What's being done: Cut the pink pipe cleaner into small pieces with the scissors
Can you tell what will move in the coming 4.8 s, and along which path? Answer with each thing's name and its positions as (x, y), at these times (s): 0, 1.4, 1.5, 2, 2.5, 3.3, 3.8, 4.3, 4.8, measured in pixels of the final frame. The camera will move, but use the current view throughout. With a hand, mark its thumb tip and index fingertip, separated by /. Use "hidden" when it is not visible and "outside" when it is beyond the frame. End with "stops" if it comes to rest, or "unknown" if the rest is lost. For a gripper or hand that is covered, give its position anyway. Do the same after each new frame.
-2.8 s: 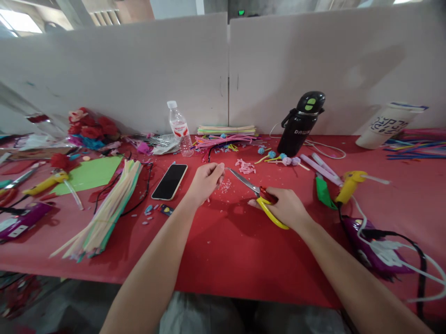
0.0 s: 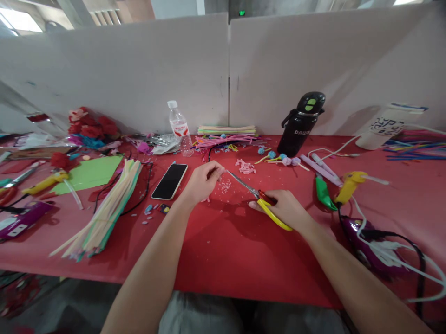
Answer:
short pink pipe cleaner piece: (226, 170) (226, 170) (227, 170) (225, 168) (225, 168) (226, 168) (226, 169) (226, 168) (215, 174)
left hand: (223, 170)/(222, 176) (224, 169)/(223, 178) (224, 169)/(222, 178) (224, 169)/(222, 178) (224, 169)/(222, 177) (224, 168)/(222, 177) (224, 167)/(222, 177) (223, 167)/(221, 178) (216, 172)/(210, 183)

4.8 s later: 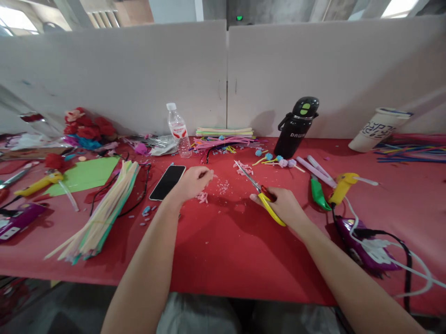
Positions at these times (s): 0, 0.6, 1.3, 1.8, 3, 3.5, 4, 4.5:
scissors with yellow and red handles: (261, 191) (264, 186) (269, 181) (267, 180) (264, 188) (259, 193) stops
short pink pipe cleaner piece: hidden hidden hidden (245, 169) (233, 157) (231, 163) (230, 163) (227, 163)
left hand: (214, 174)/(209, 184) (206, 174)/(196, 183) (240, 172)/(242, 169) (245, 174)/(244, 173) (232, 159)/(232, 165) (229, 165)/(231, 171) (229, 166)/(230, 171) (225, 163)/(227, 170)
right hand: (254, 199)/(274, 204) (258, 193)/(277, 201) (264, 186)/(280, 196) (263, 187)/(278, 196) (258, 195)/(276, 200) (253, 200)/(272, 206) (251, 200)/(269, 210) (253, 198)/(268, 209)

